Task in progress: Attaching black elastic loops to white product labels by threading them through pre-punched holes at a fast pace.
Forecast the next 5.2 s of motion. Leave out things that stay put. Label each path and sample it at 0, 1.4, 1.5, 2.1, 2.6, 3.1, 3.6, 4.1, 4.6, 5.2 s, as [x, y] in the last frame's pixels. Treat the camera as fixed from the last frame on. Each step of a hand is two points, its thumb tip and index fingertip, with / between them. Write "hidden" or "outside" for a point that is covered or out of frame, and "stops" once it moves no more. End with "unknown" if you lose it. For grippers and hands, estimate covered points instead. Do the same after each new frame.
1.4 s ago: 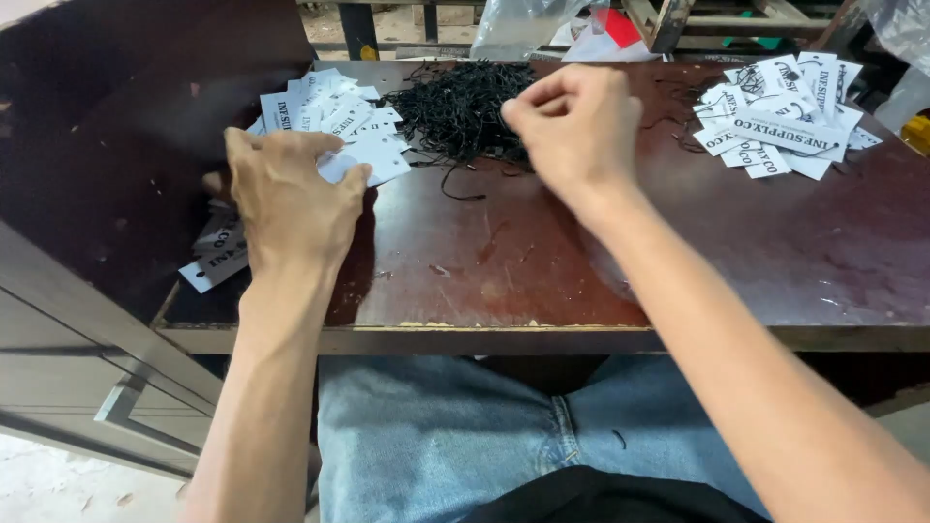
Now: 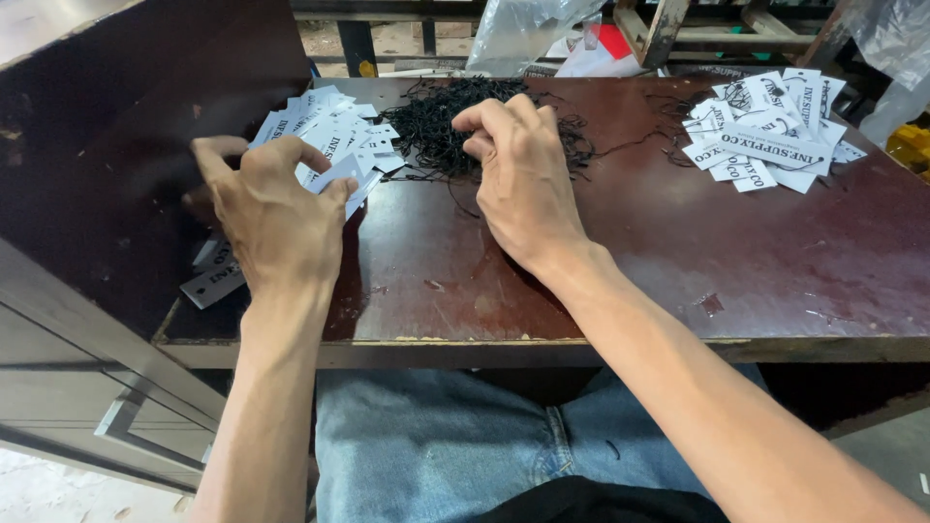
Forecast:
white printed product label: [334, 180] [389, 169] [369, 169] [326, 163] [331, 163] [312, 170] [323, 169] [349, 150] [349, 150] [375, 146]
black elastic loop: [461, 200] [449, 204] [445, 211] [381, 235] [381, 235] [381, 235] [381, 235] [396, 229] [412, 196] [444, 195]
left hand: [356, 180]/[321, 167] [411, 147]/[389, 130] [388, 134]/[365, 117] [332, 118]/[338, 128] [338, 119]/[346, 119] [318, 129]/[333, 134] [344, 146]/[355, 133] [373, 153]/[383, 153] [361, 156]/[382, 149] [392, 140]/[404, 118]
right hand: [478, 146]/[457, 132] [423, 153]/[456, 114] [473, 118]/[478, 104] [474, 175]/[474, 138] [452, 167]/[443, 173] [531, 141]/[514, 133] [458, 190]/[453, 203] [412, 225]/[424, 234] [430, 179]/[433, 190] [454, 163]/[462, 155]

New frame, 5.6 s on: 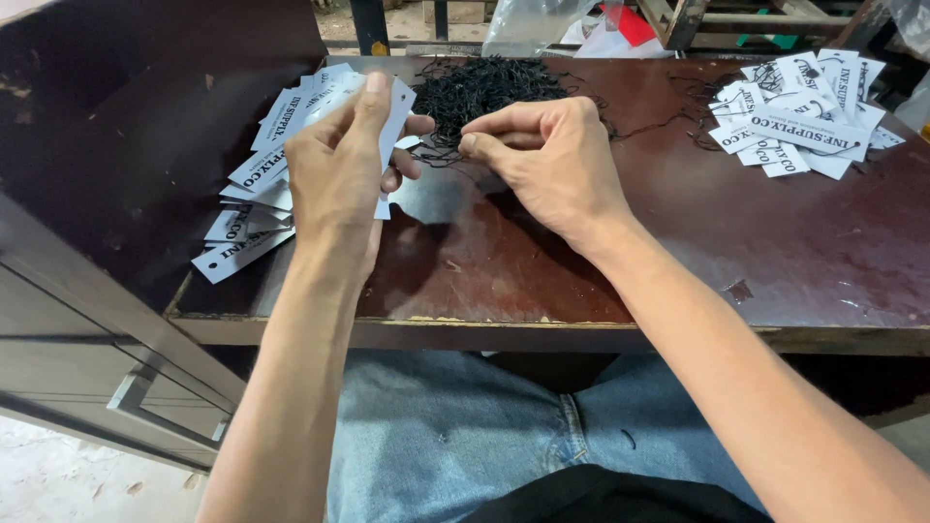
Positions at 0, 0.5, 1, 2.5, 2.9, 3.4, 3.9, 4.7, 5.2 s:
white printed product label: [389, 142] [436, 180] [465, 168] [449, 198] [447, 200] [452, 194] [453, 189] [383, 122] [394, 130]
black elastic loop: [455, 160] hidden hidden hidden hidden [447, 138] [450, 136] [434, 98] [413, 123]
left hand: [384, 75]/[417, 90] [450, 129]/[444, 105] [442, 119]/[443, 132] [456, 133]/[452, 138] [454, 132]/[449, 141] [452, 135]/[444, 131] [446, 145]/[450, 134] [340, 105]/[322, 101] [346, 99]/[332, 93]
right hand: [458, 141]/[459, 139] [453, 137]/[446, 134] [450, 134]/[451, 129] [452, 140]/[479, 103] [450, 135]/[469, 107] [447, 146]/[442, 123] [452, 131]/[453, 126] [529, 80]/[526, 84] [483, 118]/[474, 122]

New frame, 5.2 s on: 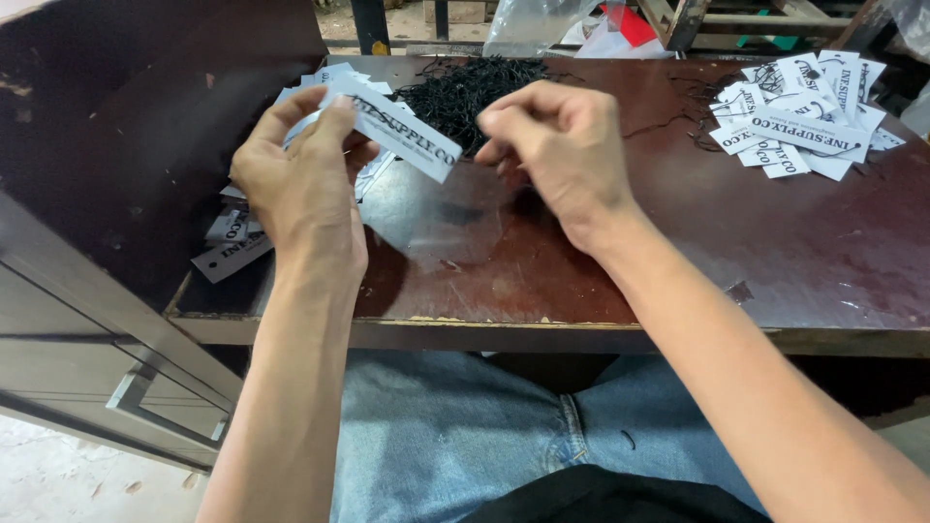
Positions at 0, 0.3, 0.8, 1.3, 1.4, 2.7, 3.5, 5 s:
white printed product label: [395, 131] [411, 134] [689, 24] [828, 87] [826, 92] [809, 146] stops
black elastic loop: [414, 123] [403, 201] hidden hidden hidden [829, 109] stops
black elastic loop: hidden hidden hidden hidden hidden [548, 161] [454, 187] hidden
left hand: [347, 99]/[333, 93] [374, 95]/[356, 88] [374, 97]/[371, 97] [374, 98]/[376, 101] [375, 100]/[377, 103] [397, 113]/[401, 115] [459, 150]/[466, 143] [427, 109]/[428, 122]
right hand: [484, 118]/[475, 123] [445, 163]/[448, 175] [681, 67]/[670, 63] [793, 129]/[804, 108] [783, 126]/[801, 109] [555, 112]/[547, 119] [453, 147]/[459, 144] [456, 159]/[463, 106]

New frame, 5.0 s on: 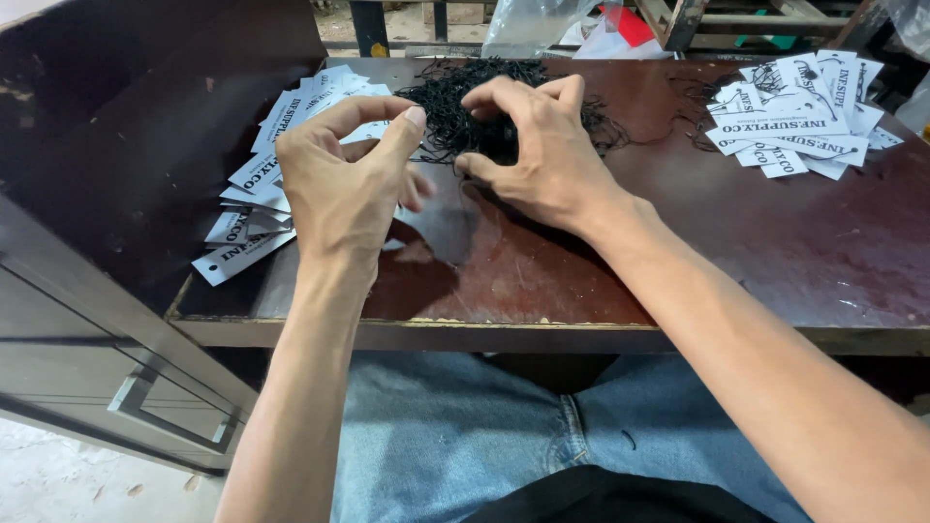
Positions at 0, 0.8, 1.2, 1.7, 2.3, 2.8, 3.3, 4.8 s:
black elastic loop: hidden [441, 162] [410, 162] [437, 191] [443, 188] [488, 153] [519, 150] [446, 165]
left hand: [427, 110]/[428, 123] [402, 118]/[410, 135] [409, 114]/[411, 124] [442, 125]/[447, 128] [455, 136]/[458, 148] [453, 146]/[451, 146] [386, 113]/[385, 120] [450, 150]/[450, 152]
right hand: [456, 160]/[463, 108] [454, 169]/[441, 171] [442, 186]/[427, 146] [444, 158]/[442, 154] [443, 158]/[443, 156] [479, 104]/[484, 112] [510, 91]/[515, 99] [446, 161]/[438, 144]

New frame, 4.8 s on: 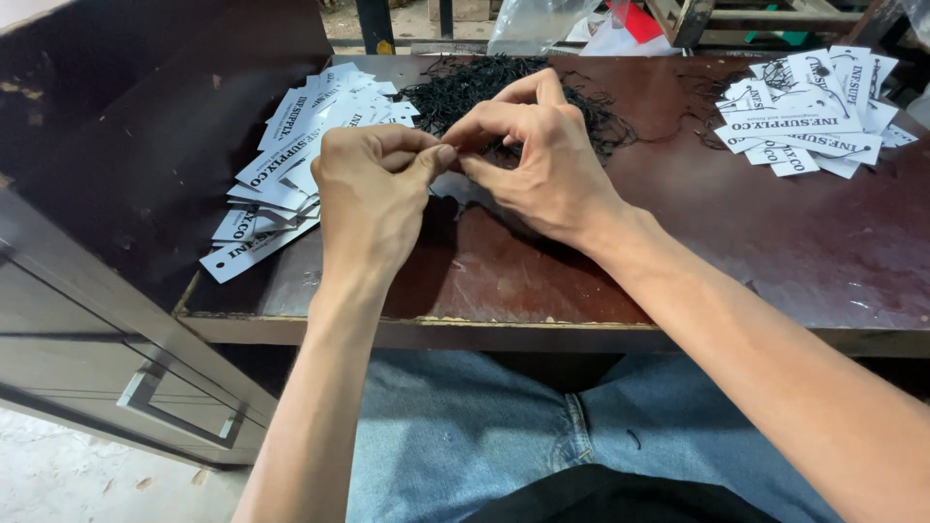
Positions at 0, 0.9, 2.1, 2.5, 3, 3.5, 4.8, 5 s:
white printed product label: hidden hidden [446, 167] [447, 140] [454, 137] [439, 190] [449, 161] [442, 161]
black elastic loop: [452, 163] [468, 176] [479, 173] [490, 165] [490, 162] [483, 181] [478, 178] [474, 178]
left hand: [455, 148]/[455, 150] [390, 176]/[387, 183] [461, 147]/[437, 116] [403, 124]/[391, 124] [421, 135]/[405, 128] [477, 148]/[468, 151] [465, 132]/[474, 125] [449, 120]/[468, 131]
right hand: [451, 159]/[443, 142] [466, 149]/[469, 146] [457, 138]/[462, 136] [488, 119]/[496, 117] [488, 104]/[499, 98] [447, 142]/[462, 135] [465, 137]/[467, 148] [447, 137]/[459, 143]

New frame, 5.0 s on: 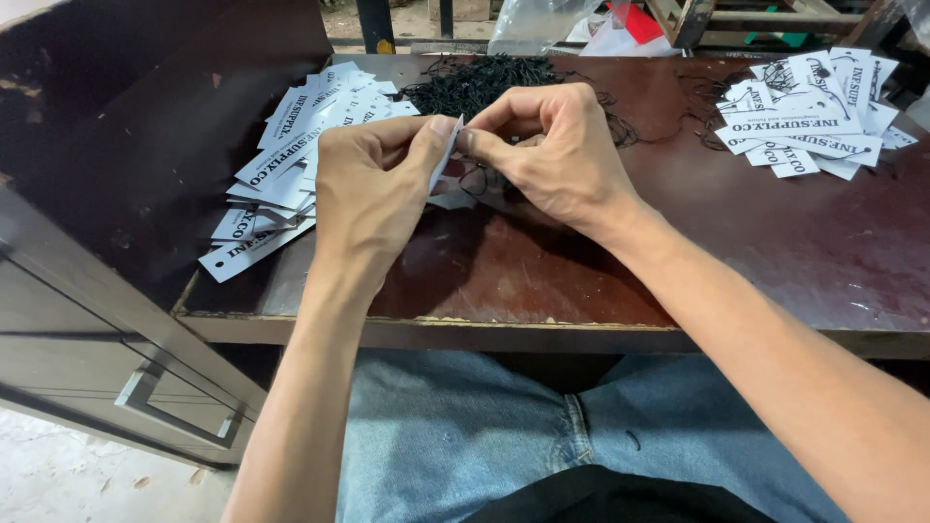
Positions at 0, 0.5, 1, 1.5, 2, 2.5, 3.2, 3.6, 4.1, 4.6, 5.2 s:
white printed product label: [443, 160] [432, 183] [445, 167] [444, 220] [442, 216] [440, 212] [434, 193] [447, 173] [641, 71] [779, 114] [771, 121]
black elastic loop: [475, 177] [473, 176] [471, 168] [452, 155] [483, 138] [520, 114] [530, 124] [442, 117] [682, 107] [806, 103] [792, 118]
left hand: [450, 119]/[470, 130] [452, 136]/[459, 127] [451, 133]/[457, 142] [448, 130]/[451, 136] [472, 171]/[465, 141] [474, 161]/[461, 146] [454, 141]/[441, 119] [450, 129]/[419, 96] [449, 122]/[435, 114] [449, 125]/[442, 128] [448, 130]/[449, 134]
right hand: [448, 136]/[460, 142] [446, 143]/[450, 142] [462, 109]/[457, 130] [445, 154]/[448, 158] [497, 95]/[500, 99] [567, 48]/[568, 52] [611, 100]/[607, 111] [457, 205]/[458, 216] [641, 119]/[633, 114] [771, 125]/[785, 143] [586, 151]/[586, 144]

